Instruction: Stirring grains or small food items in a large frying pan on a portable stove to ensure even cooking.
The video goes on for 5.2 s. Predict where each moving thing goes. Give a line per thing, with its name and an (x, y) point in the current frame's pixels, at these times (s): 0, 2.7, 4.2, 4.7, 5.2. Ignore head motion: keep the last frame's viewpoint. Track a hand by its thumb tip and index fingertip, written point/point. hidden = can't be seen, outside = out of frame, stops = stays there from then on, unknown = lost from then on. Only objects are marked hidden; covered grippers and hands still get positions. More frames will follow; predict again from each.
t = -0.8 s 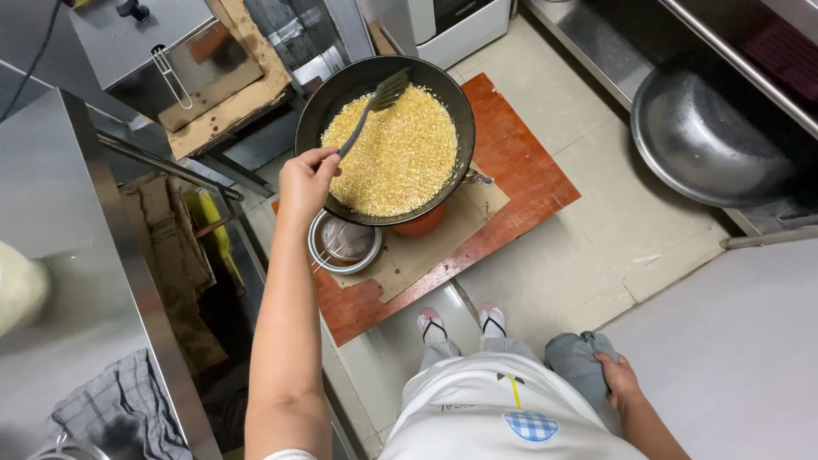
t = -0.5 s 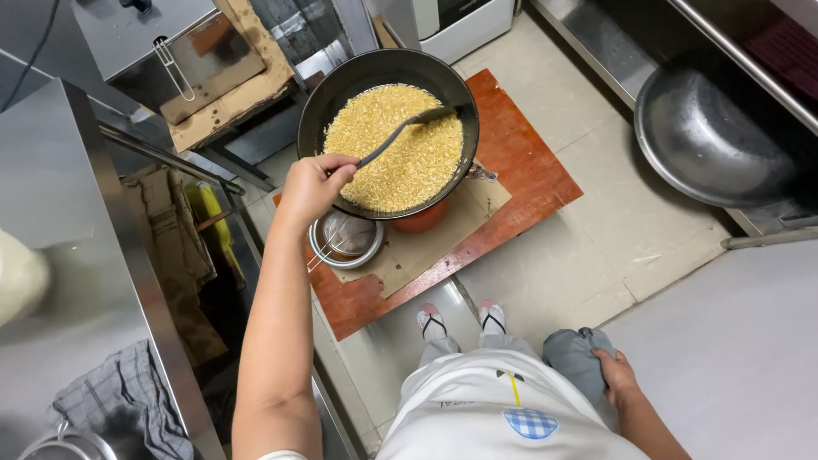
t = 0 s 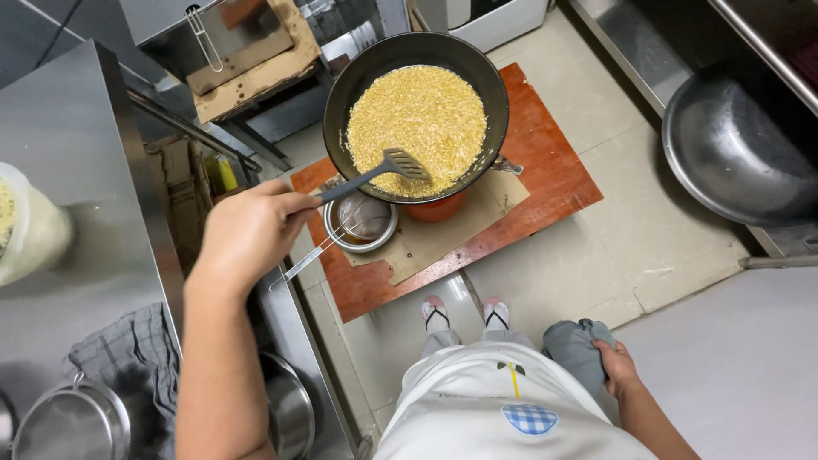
dark grey slotted spatula: (378, 171) (573, 199) (361, 189) (369, 183) (365, 212)
plain grey cloth: (575, 351) (594, 388) (566, 336) stops
left hand: (310, 211)/(317, 203) (531, 262)/(532, 243) (380, 268)/(374, 251) (338, 264)/(337, 242) (301, 266)/(333, 249)
right hand: (593, 337)/(604, 340) (604, 381)/(610, 389) (579, 320)/(584, 322) (580, 323)/(586, 323) (581, 328)/(589, 327)

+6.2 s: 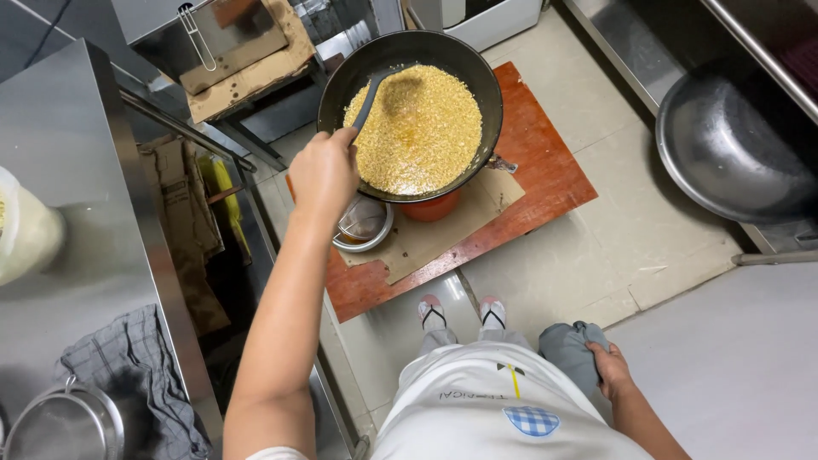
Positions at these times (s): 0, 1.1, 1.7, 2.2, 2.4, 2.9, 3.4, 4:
dark grey slotted spatula: (372, 92) (368, 169) (376, 192) (383, 124) (389, 98) (389, 136) (361, 178) (395, 197)
plain grey cloth: (570, 353) (562, 340) (564, 342) (566, 344) (569, 348) (567, 345) (561, 337) (562, 339)
left hand: (347, 150)/(356, 134) (309, 235)/(334, 209) (323, 242)/(337, 226) (356, 180)/(360, 165) (363, 160)/(368, 142) (353, 200)/(369, 178) (308, 239)/(327, 214) (352, 244)/(357, 228)
right hand: (587, 340)/(604, 342) (579, 326)/(601, 327) (579, 327)/(589, 327) (584, 330)/(595, 329) (586, 334)/(603, 336) (583, 331)/(601, 333) (575, 322)/(583, 323) (577, 325)/(583, 325)

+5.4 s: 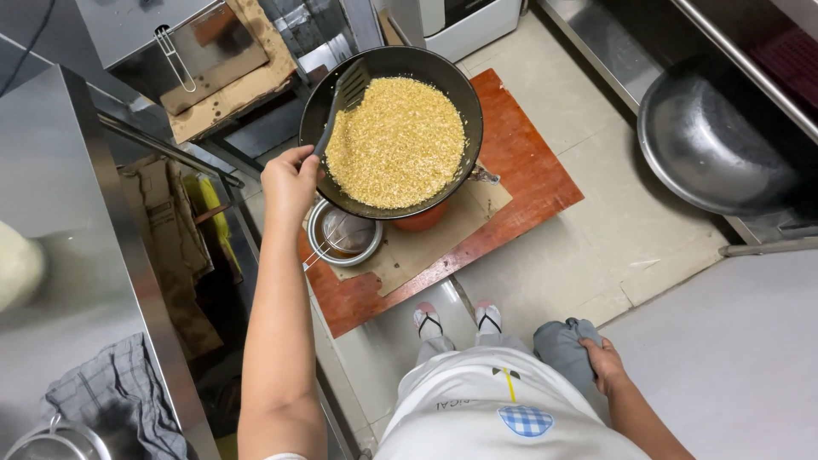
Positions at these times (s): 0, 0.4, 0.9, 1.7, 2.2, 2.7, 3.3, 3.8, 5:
dark grey slotted spatula: (334, 112) (395, 116) (384, 177) (290, 154) (289, 183) (333, 213) (335, 203) (322, 207) (326, 211)
plain grey cloth: (564, 350) (568, 360) (564, 352) (564, 354) (566, 354) (541, 323) (448, 268) (435, 246) (432, 245)
left hand: (313, 157)/(315, 149) (351, 156)/(358, 151) (321, 209)/(328, 199) (219, 187)/(256, 173) (219, 199)/(248, 201) (267, 250)/(277, 240) (325, 301)/(324, 282) stops
right hand: (580, 335)/(588, 336) (584, 347)/(601, 348) (578, 338)/(587, 337) (578, 341)/(593, 342) (582, 343)/(604, 342) (553, 300)/(552, 288) (444, 235)/(448, 218) (427, 212)/(440, 210) (426, 212)/(438, 210)

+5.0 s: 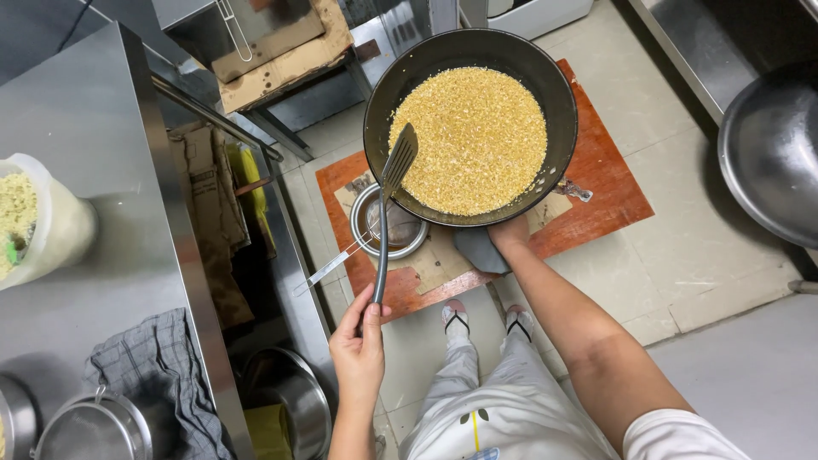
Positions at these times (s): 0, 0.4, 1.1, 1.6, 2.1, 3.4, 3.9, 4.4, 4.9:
dark grey slotted spatula: (383, 210) (383, 210) (384, 212) (387, 214) (389, 215) (396, 217) (429, 248) (470, 215) (452, 160)
plain grey cloth: (479, 249) (479, 248) (480, 249) (479, 248) (480, 248) (483, 249) (560, 319) (607, 370) (611, 375)
left hand: (374, 309)/(371, 286) (373, 308)/(370, 286) (374, 308)/(371, 287) (377, 310)/(373, 288) (379, 311)/(375, 290) (386, 311)/(382, 290) (375, 314)/(380, 300) (424, 270)/(429, 257) (411, 240)/(413, 225)
right hand: (478, 213)/(489, 212) (478, 212)/(489, 212) (480, 211)/(490, 211) (481, 210)/(491, 211) (482, 209)/(491, 210) (492, 213)/(499, 216) (550, 281)/(567, 280) (602, 329)/(620, 332) (609, 338)/(625, 341)

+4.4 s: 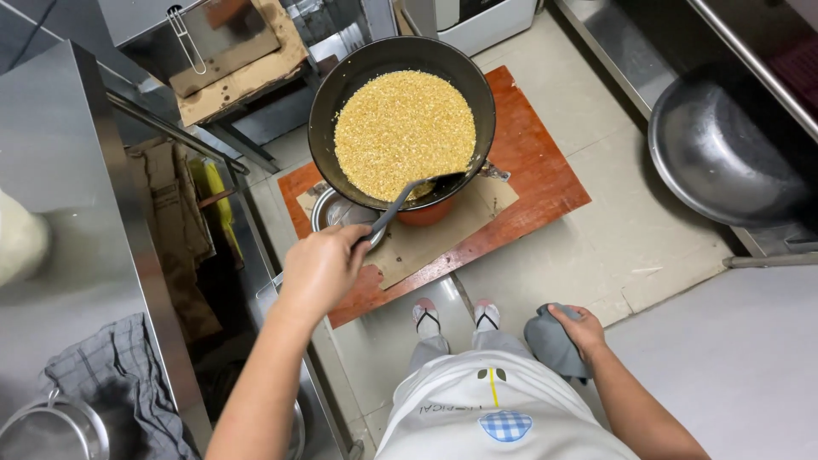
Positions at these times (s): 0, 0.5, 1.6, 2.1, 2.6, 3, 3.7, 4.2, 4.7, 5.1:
dark grey slotted spatula: (403, 195) (379, 145) (374, 126) (382, 140) (360, 186) (338, 207) (359, 117) (382, 141) (364, 183) (356, 212)
plain grey cloth: (555, 342) (559, 347) (570, 354) (571, 352) (563, 346) (561, 347) (571, 355) (568, 352) stops
left hand: (364, 247)/(369, 236) (347, 218)/(350, 206) (348, 180)/(351, 171) (354, 198)/(363, 187) (321, 243)/(328, 232) (291, 261)/(297, 254) (330, 174)/(336, 162) (349, 202)/(363, 186) (323, 233)/(330, 223) (312, 252)/(317, 243)
right hand: (547, 304)/(565, 307) (554, 312)/(571, 315) (569, 321)/(585, 325) (568, 319)/(584, 324) (558, 312)/(574, 314) (555, 314)/(573, 316) (572, 322)/(589, 327) (567, 319)/(583, 323) (560, 317)/(575, 319) (560, 319)/(576, 322)

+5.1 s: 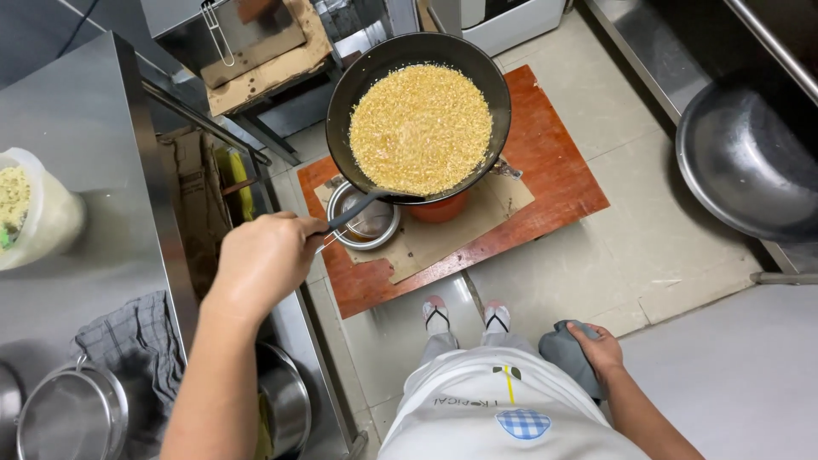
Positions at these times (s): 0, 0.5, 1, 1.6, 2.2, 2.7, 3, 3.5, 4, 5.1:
dark grey slotted spatula: (364, 202) (407, 150) (405, 99) (391, 162) (363, 198) (395, 144) (405, 99) (397, 144) (354, 170) (368, 88)
plain grey cloth: (570, 356) (575, 357) (575, 364) (570, 355) (568, 357) (571, 362) (572, 367) (569, 362) (567, 357) (574, 374)
left hand: (320, 239)/(325, 231) (369, 205)/(373, 194) (380, 158)/(383, 145) (359, 218)/(363, 205) (311, 238)/(322, 231) (359, 193)/(361, 183) (380, 156)/(382, 146) (360, 206)/(373, 192) (305, 221)/(316, 218) (304, 118)/(310, 115)
right hand: (568, 322)/(584, 327) (575, 324)/(592, 330) (577, 329)/(594, 336) (569, 322)/(587, 327) (566, 323)/(583, 328) (573, 328)/(590, 333) (575, 333)/(591, 338) (570, 329)/(588, 334) (567, 323)/(585, 327) (578, 339)/(596, 348)

